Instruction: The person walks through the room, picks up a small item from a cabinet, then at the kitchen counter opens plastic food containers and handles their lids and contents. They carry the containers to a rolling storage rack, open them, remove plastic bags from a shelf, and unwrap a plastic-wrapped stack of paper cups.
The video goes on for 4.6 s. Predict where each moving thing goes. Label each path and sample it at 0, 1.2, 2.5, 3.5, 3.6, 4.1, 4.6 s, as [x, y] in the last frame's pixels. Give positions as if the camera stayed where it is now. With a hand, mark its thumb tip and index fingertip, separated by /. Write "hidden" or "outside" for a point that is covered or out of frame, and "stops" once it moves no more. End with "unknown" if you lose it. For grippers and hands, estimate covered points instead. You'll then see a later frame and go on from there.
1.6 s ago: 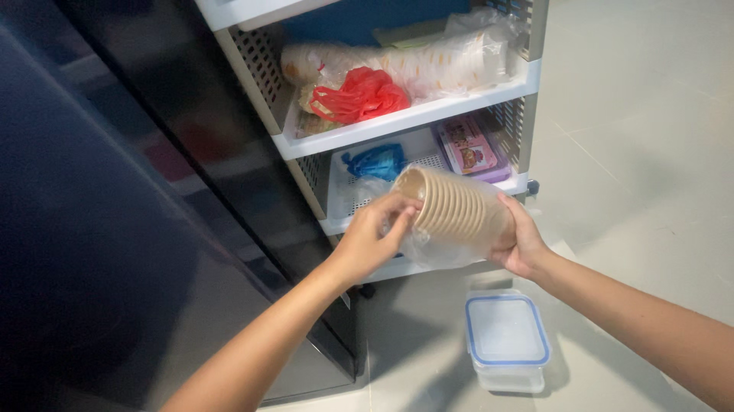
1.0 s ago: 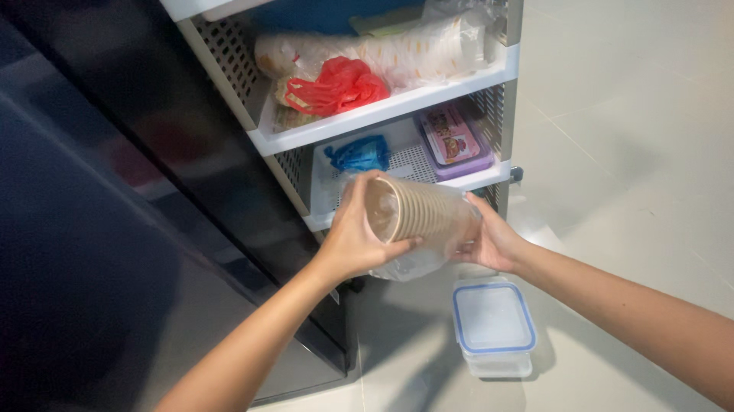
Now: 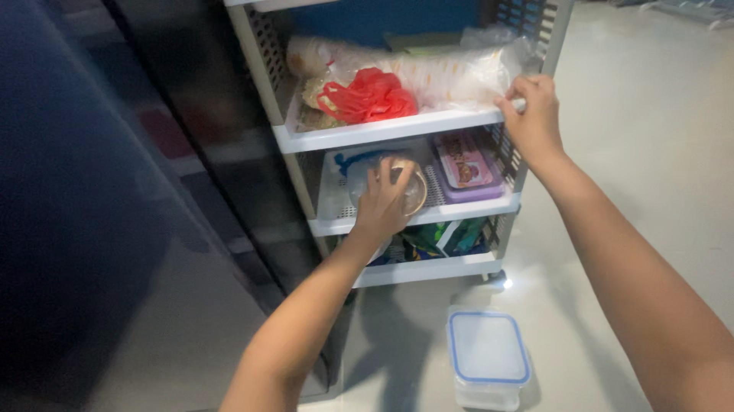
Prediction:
long stack of white and orange paper cups in plastic sleeve: [407, 72] [540, 43] [465, 287] [422, 296] [417, 304] [424, 307] [423, 305]
left hand: [407, 211]/[414, 164] [380, 109]/[377, 90] [459, 356]/[484, 277] [409, 338]/[432, 279] [406, 342]/[430, 284] [415, 341]/[433, 292] [421, 332]/[435, 292]
right hand: [496, 101]/[509, 98] outside [608, 51]/[624, 58] [564, 190]/[551, 188] [565, 198]/[548, 197] [556, 225]/[538, 219] [541, 234]/[523, 208]

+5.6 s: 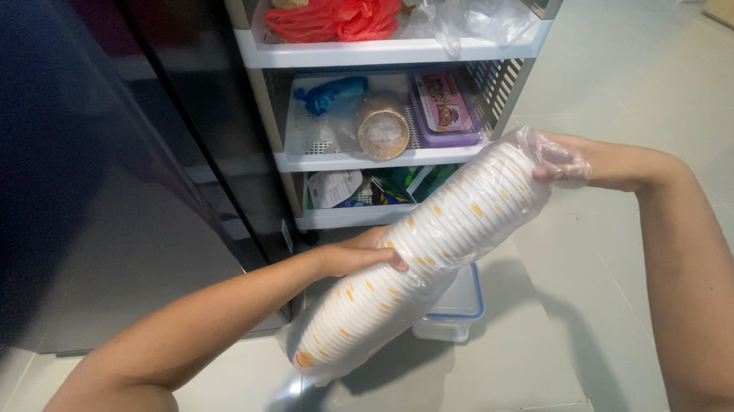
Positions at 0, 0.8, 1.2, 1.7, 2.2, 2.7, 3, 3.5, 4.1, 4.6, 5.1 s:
long stack of white and orange paper cups in plastic sleeve: [417, 252] [404, 258] [368, 278] [361, 284] [365, 282] [374, 282] [375, 279] [370, 282] [370, 280] [376, 276] [380, 275]
left hand: [403, 270]/[423, 233] [398, 258]/[415, 231] [380, 267]/[386, 246] [364, 282]/[369, 267] [369, 282]/[372, 260] [385, 281]/[385, 264] [385, 282]/[384, 261] [375, 284]/[381, 263] [375, 284]/[383, 261] [375, 284]/[384, 257] [380, 283]/[387, 256]
right hand: [530, 178]/[504, 144] [514, 158]/[491, 142] [461, 217]/[452, 196] [455, 241]/[448, 233] [456, 254]/[451, 230] [470, 246]/[466, 226] [473, 248]/[468, 227] [469, 260]/[462, 227] [468, 252]/[465, 225] [484, 251]/[479, 222] [481, 254]/[476, 214]

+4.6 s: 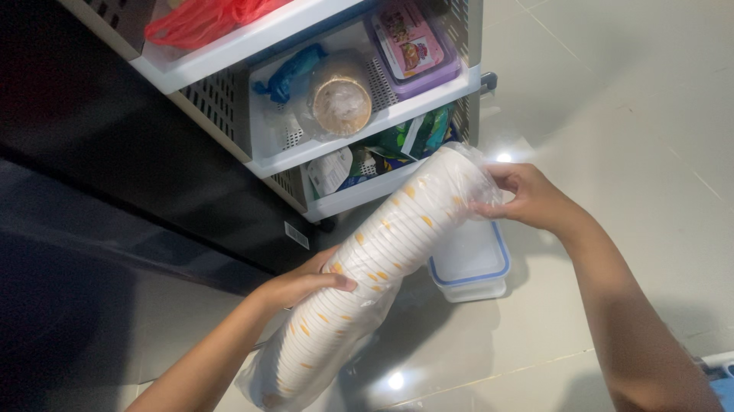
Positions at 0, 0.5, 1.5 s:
right hand: [472, 214]/[463, 180] [467, 220]/[456, 172] [433, 231]/[436, 190]

